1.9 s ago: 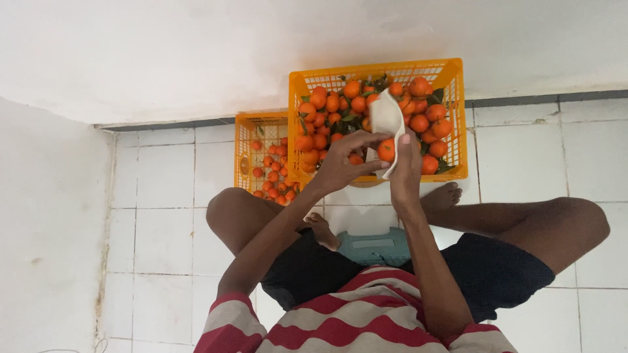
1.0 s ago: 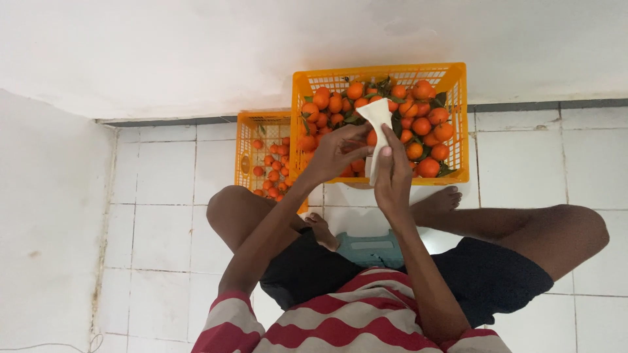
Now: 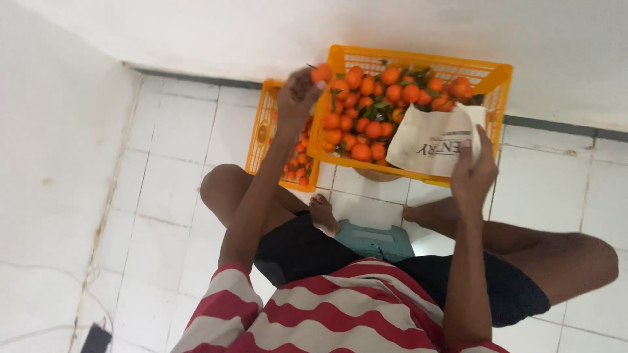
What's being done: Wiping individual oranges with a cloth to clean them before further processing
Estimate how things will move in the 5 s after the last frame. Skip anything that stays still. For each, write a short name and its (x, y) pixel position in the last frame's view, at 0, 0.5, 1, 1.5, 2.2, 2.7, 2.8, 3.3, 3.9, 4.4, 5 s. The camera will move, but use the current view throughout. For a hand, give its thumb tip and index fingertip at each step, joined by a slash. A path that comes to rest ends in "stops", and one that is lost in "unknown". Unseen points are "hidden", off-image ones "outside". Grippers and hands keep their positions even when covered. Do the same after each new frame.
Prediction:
white cloth with black lettering: (437, 139) (421, 140) (414, 133) (415, 130) (416, 133) (418, 139) (422, 140) stops
small orange: (322, 74) (259, 106) (280, 144) hidden hidden hidden hidden hidden hidden hidden hidden
left hand: (323, 86)/(314, 70) (267, 110)/(254, 103) (289, 142)/(279, 137) (295, 157)/(288, 152) (288, 156)/(280, 144) (290, 52)/(283, 34) (318, 51)/(316, 27) (393, 110)/(402, 91) (377, 107)/(383, 93) (408, 93)/(417, 78) (445, 85)/(450, 77)
right hand: (462, 144)/(473, 127) (439, 145)/(452, 128) (433, 138)/(446, 123) (432, 134)/(446, 121) (435, 143)/(446, 127) (437, 149)/(450, 130) (437, 151)/(452, 132) (440, 157)/(453, 137) stops

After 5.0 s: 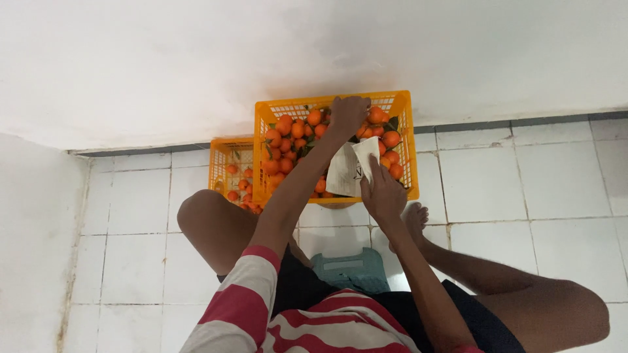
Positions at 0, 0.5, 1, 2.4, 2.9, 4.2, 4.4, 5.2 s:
white cloth with black lettering: (351, 167) (351, 166) (350, 160) (326, 153) (325, 160) (330, 163) (326, 166) (339, 152)
orange with a short stem: (376, 116) (368, 114) (323, 143) (317, 157) (319, 152) (324, 161) (317, 153) (337, 167)
left hand: (364, 112)/(367, 105) (357, 112)/(365, 105) (314, 136)/(316, 131) (321, 172)/(314, 143) (322, 168)/(317, 136) (327, 171)/(322, 145) (323, 165)/(317, 139) (333, 183)/(332, 153)
right hand: (367, 177)/(370, 156) (367, 177)/(371, 157) (371, 155)/(372, 146) (319, 181)/(326, 145) (326, 176)/(331, 139) (339, 177)/(337, 147) (336, 177)/(333, 146) (361, 168)/(369, 145)

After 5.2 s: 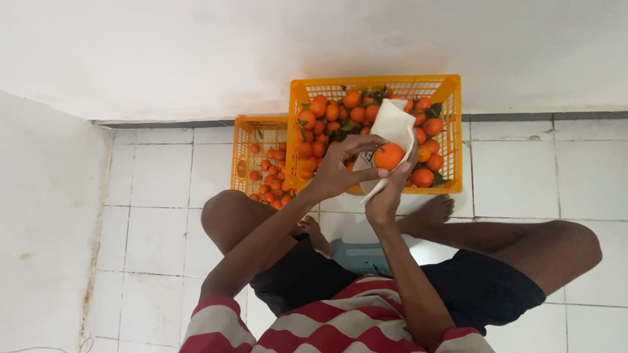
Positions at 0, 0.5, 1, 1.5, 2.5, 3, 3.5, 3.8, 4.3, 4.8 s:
left hand: (385, 173)/(385, 141) (385, 165)/(382, 135) (389, 168)/(388, 141) (385, 169)/(387, 139) (389, 174)/(388, 135) (389, 173)/(391, 142) (379, 158)/(381, 130) (389, 170)/(388, 136) (388, 175)/(388, 143) (385, 160)/(391, 133)
right hand: (418, 159)/(424, 134) (409, 151)/(419, 126) (411, 146)/(411, 128) (414, 148)/(410, 128) (412, 148)/(406, 130) (420, 149)/(415, 132) (391, 158)/(409, 130) (417, 148)/(402, 134) (413, 148)/(404, 133) (410, 145)/(408, 126)

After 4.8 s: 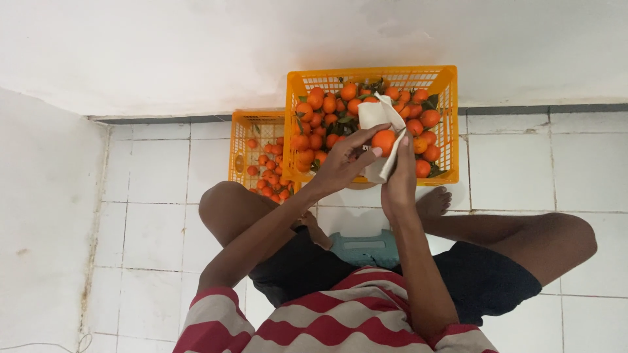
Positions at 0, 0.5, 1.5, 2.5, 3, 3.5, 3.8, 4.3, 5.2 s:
white cloth with black lettering: (383, 130) (387, 126) (377, 127) (379, 131) (378, 138) (381, 141) (382, 143) stops
orange with a short stem: (384, 142) (384, 139) (384, 135) (387, 139) (373, 127) (375, 130) (376, 129) (378, 132) (383, 138)
left hand: (381, 149)/(387, 122) (371, 142)/(380, 123) (382, 147)/(382, 119) (382, 152)/(383, 122) (372, 142)/(368, 112) (371, 141)/(371, 113) (370, 139)/(372, 111) (374, 142)/(376, 115) (378, 145)/(381, 120)
right hand: (406, 134)/(404, 116) (395, 143)/(406, 120) (403, 133)/(404, 118) (409, 137)/(396, 121) (395, 144)/(389, 118) (394, 146)/(391, 121) (398, 153)/(394, 126) (397, 152)/(394, 127) (405, 150)/(398, 124)

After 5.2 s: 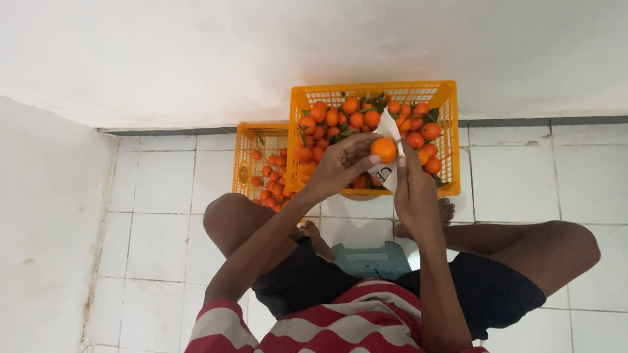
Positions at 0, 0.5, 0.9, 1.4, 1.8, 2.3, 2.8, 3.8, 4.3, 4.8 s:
white cloth with black lettering: (387, 157) (390, 140) (383, 148) (377, 140) (384, 137) (376, 143) (376, 143) (370, 142) (375, 141) (374, 146)
orange with a short stem: (384, 150) (389, 153) (380, 144) (385, 149) (385, 154) (382, 153) (380, 157) (372, 143) (380, 147) (385, 156)
left hand: (379, 158)/(382, 133) (386, 168)/(388, 138) (378, 159)/(371, 134) (382, 165)/(380, 134) (383, 172)/(379, 140) (382, 170)/(381, 138) (382, 173)/(384, 144) (376, 162)/(370, 128) (380, 163)/(379, 133) (386, 171)/(384, 139)
right hand: (406, 162)/(398, 137) (413, 155)/(401, 134) (402, 158)/(404, 130) (407, 142)/(388, 134) (407, 142)/(404, 129) (400, 147)/(390, 130) (401, 142)/(390, 128) (383, 154)/(394, 129) (397, 157)/(399, 131) (408, 147)/(392, 134)

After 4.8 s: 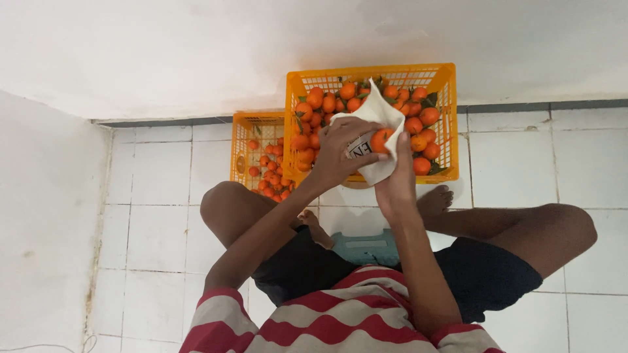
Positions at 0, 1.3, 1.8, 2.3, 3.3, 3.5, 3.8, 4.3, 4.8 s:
white cloth with black lettering: (372, 130) (373, 121) (372, 115) (372, 115) (368, 118) (361, 124) (362, 121) (362, 134) (361, 132)
orange with a short stem: (383, 141) (373, 131) (376, 126) (377, 123) (367, 123) (378, 146) (372, 129) (376, 134) (378, 141)
left hand: (384, 155)/(382, 123) (376, 147)/(369, 114) (372, 142)/(370, 110) (369, 135)/(372, 109) (368, 137)/(364, 107) (375, 159)/(379, 127) (372, 141)/(371, 115) (374, 147)/(369, 118) (375, 153)/(375, 123)
right hand: (406, 131)/(390, 118) (393, 140)/(395, 119) (388, 131)/(395, 108) (390, 130)/(395, 108) (381, 140)/(386, 112) (395, 126)/(378, 109) (390, 132)/(379, 108) (393, 122)/(374, 116) (389, 111)/(364, 116)

